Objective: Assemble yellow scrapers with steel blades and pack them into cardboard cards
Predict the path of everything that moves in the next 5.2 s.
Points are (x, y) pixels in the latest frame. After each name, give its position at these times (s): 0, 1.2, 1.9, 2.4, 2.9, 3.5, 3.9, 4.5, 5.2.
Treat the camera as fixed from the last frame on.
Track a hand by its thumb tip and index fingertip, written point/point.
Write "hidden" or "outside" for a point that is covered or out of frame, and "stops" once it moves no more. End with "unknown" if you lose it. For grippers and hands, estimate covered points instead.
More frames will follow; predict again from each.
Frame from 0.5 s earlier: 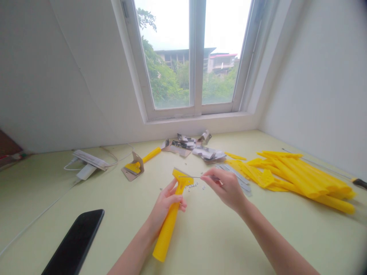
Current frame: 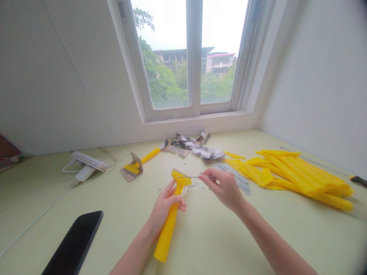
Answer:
yellow scraper with steel blade: (173, 212) (164, 207) (165, 198) (162, 191) (158, 188) (170, 190) (175, 193) (199, 213) (196, 203)
small thin screwdriver: (198, 177) (209, 174) stops
black and white cardboard card: (207, 153) (206, 151) (204, 177) (194, 200) (187, 212) (186, 212) (178, 205) (190, 205) (183, 200)
left hand: (182, 196)/(179, 175) (168, 183)/(169, 175) (161, 182)/(164, 173) (154, 180)/(158, 170) (140, 179)/(145, 170) (158, 178)/(166, 171) (165, 182)/(171, 179) (188, 201)/(189, 187) (183, 195)/(183, 184)
right hand: (203, 175)/(204, 179) (217, 159)/(214, 158) (211, 171)/(201, 170) (210, 197)/(191, 187) (204, 218)/(188, 209) (201, 191)/(198, 198) (200, 191)/(195, 194) (206, 190)/(197, 190) (195, 193)/(189, 183)

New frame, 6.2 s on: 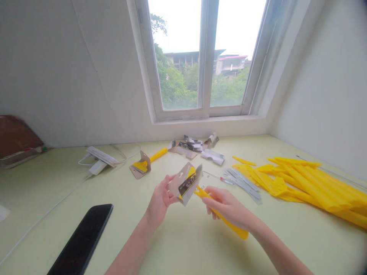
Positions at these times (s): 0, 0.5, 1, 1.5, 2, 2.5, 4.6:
yellow scraper with steel blade: (214, 205) (221, 214) (225, 221) (228, 231) (220, 239) (221, 228) hidden
black and white cardboard card: (187, 183) (193, 186) (191, 196) (192, 205) (188, 208) (188, 204) hidden
left hand: (171, 178)/(181, 174) (181, 184)/(192, 181) (187, 195)/(192, 186) (192, 197)/(199, 193) (190, 195)/(197, 196) (187, 192)/(194, 195) unknown
right hand: (205, 198)/(204, 205) (203, 199)/(197, 193) (204, 205)/(197, 194) (207, 220)/(194, 202) (205, 197)/(201, 206) (200, 202)/(197, 204) (219, 178)/(214, 183)

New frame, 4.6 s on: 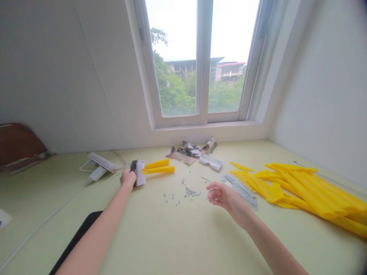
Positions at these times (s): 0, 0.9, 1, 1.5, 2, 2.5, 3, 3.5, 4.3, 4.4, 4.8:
yellow scraper handle: hidden hidden hidden hidden hidden (312, 189) (233, 168) (177, 198) (181, 211) stops
right hand: (214, 184)/(209, 189) (210, 186)/(205, 195) (210, 186)/(205, 195) (211, 185)/(208, 192) (249, 181)/(246, 178) (290, 186)/(301, 182) (235, 177)/(234, 168) (202, 190)/(195, 185) (239, 185)/(236, 181) (238, 185)/(237, 182) (238, 186)/(240, 179)

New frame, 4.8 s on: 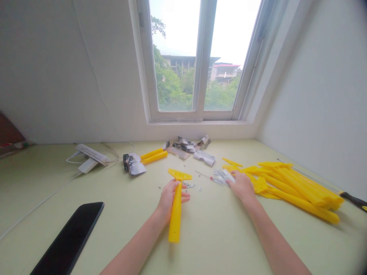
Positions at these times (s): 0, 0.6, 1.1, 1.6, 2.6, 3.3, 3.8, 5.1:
yellow scraper handle: (177, 204) (176, 204) (182, 211) (181, 211) (182, 211) (182, 211) (182, 211) (182, 214)
steel scraper blade: (228, 176) (231, 169) (218, 180) (211, 181) (207, 176) (209, 174) (206, 172) (213, 177)
left hand: (180, 182)/(182, 182) (179, 182)/(183, 183) (188, 188)/(192, 185) (187, 188)/(191, 186) (187, 188)/(191, 185) (188, 188)/(192, 186) (188, 188)/(191, 186) (190, 190)/(193, 185)
right hand: (229, 179)/(231, 173) (232, 172)/(231, 169) (217, 171)/(214, 171) (214, 173)/(210, 171) (214, 171)/(213, 172) (209, 180)/(211, 178) (210, 177)/(206, 175) (212, 173)/(209, 175)

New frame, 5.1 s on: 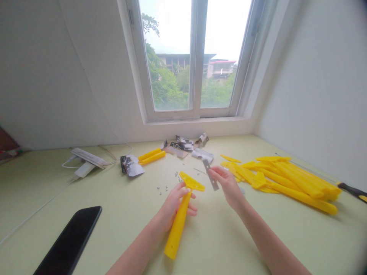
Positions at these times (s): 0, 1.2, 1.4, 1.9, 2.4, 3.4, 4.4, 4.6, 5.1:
yellow scraper handle: (181, 214) (179, 226) (178, 227) (177, 228) (177, 227) (176, 226) (171, 222) stops
steel scraper blade: (210, 175) (195, 191) (193, 191) (188, 189) (186, 187) (185, 185) (180, 182) stops
yellow plastic clamp plate: hidden hidden hidden hidden hidden hidden hidden (249, 171) (241, 166)
left hand: (188, 189)/(192, 184) (191, 189)/(194, 185) (192, 188)/(194, 186) (185, 186)/(187, 186) (182, 183)/(185, 187) (181, 182)/(184, 186) (178, 181)/(178, 183) stops
right hand: (209, 171)/(207, 173) (194, 185)/(194, 190) (192, 186)/(193, 192) (193, 190)/(195, 198) (192, 192)/(198, 199) (195, 193)/(196, 198) (220, 171)/(217, 169) (238, 172)/(241, 168) (237, 164)/(236, 165)

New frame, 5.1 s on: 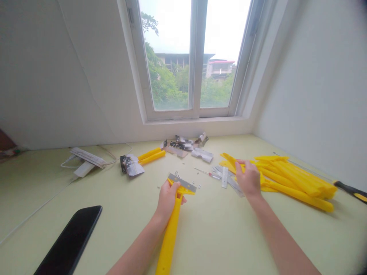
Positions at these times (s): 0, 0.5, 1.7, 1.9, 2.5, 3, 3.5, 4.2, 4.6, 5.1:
yellow scraper handle: (173, 222) (174, 225) (175, 229) (174, 231) (175, 228) stops
yellow plastic clamp plate: (241, 166) (191, 179) (187, 186) (187, 188) stops
left hand: (180, 182)/(180, 183) (182, 184)/(183, 183) (186, 185)/(186, 186) (185, 187)/(186, 187) (184, 188)/(186, 187) stops
right hand: (236, 164)/(236, 164) (197, 183)/(198, 184) (192, 186)/(192, 188) (192, 189)/(190, 192) (192, 191)/(186, 188) (192, 191)/(184, 188) (191, 190)/(184, 191) (192, 187)/(189, 187) (192, 187)/(187, 188) (190, 188)/(187, 190)

